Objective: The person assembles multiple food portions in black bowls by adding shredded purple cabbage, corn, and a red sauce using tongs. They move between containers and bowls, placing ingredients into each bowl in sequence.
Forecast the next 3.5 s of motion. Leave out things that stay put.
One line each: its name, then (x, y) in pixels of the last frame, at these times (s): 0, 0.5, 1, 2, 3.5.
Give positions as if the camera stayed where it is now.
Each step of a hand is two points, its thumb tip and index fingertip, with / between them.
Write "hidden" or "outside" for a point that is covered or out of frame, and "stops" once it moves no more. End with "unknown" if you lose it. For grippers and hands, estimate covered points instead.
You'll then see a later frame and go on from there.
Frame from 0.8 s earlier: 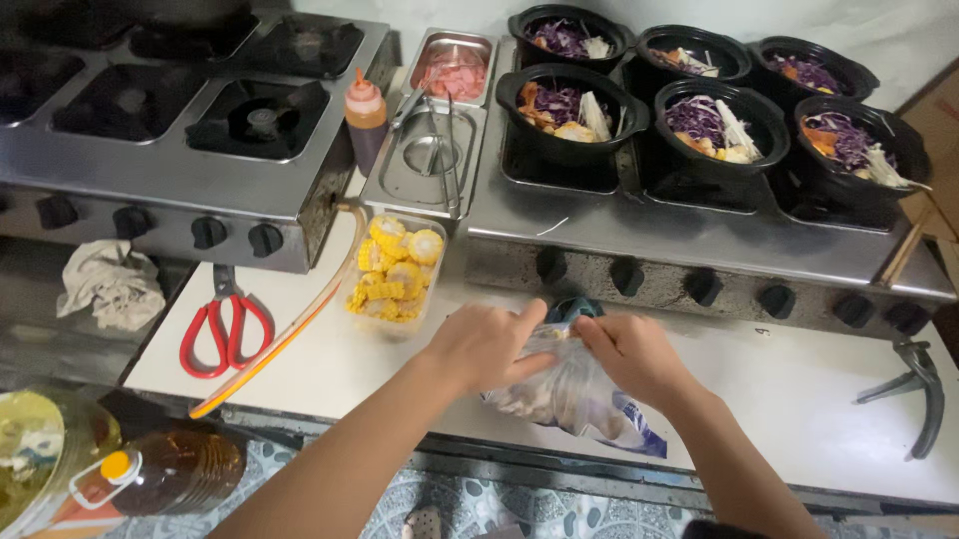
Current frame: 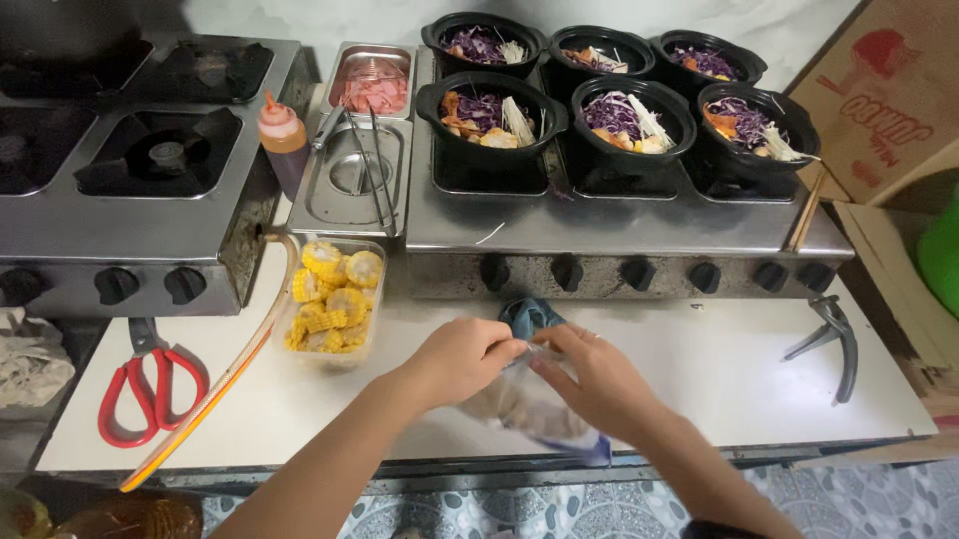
clear and blue plastic food bag: (532, 404) (569, 428) (547, 435) (517, 400) (605, 450)
left hand: (518, 348)/(500, 359) (508, 409)/(514, 354) (495, 408)/(495, 403) (485, 412)/(484, 393) (589, 465)/(598, 427)
right hand: (536, 369)/(543, 354) (542, 354)/(564, 398) (542, 445)/(535, 379) (517, 416)/(531, 386) (622, 476)/(633, 468)

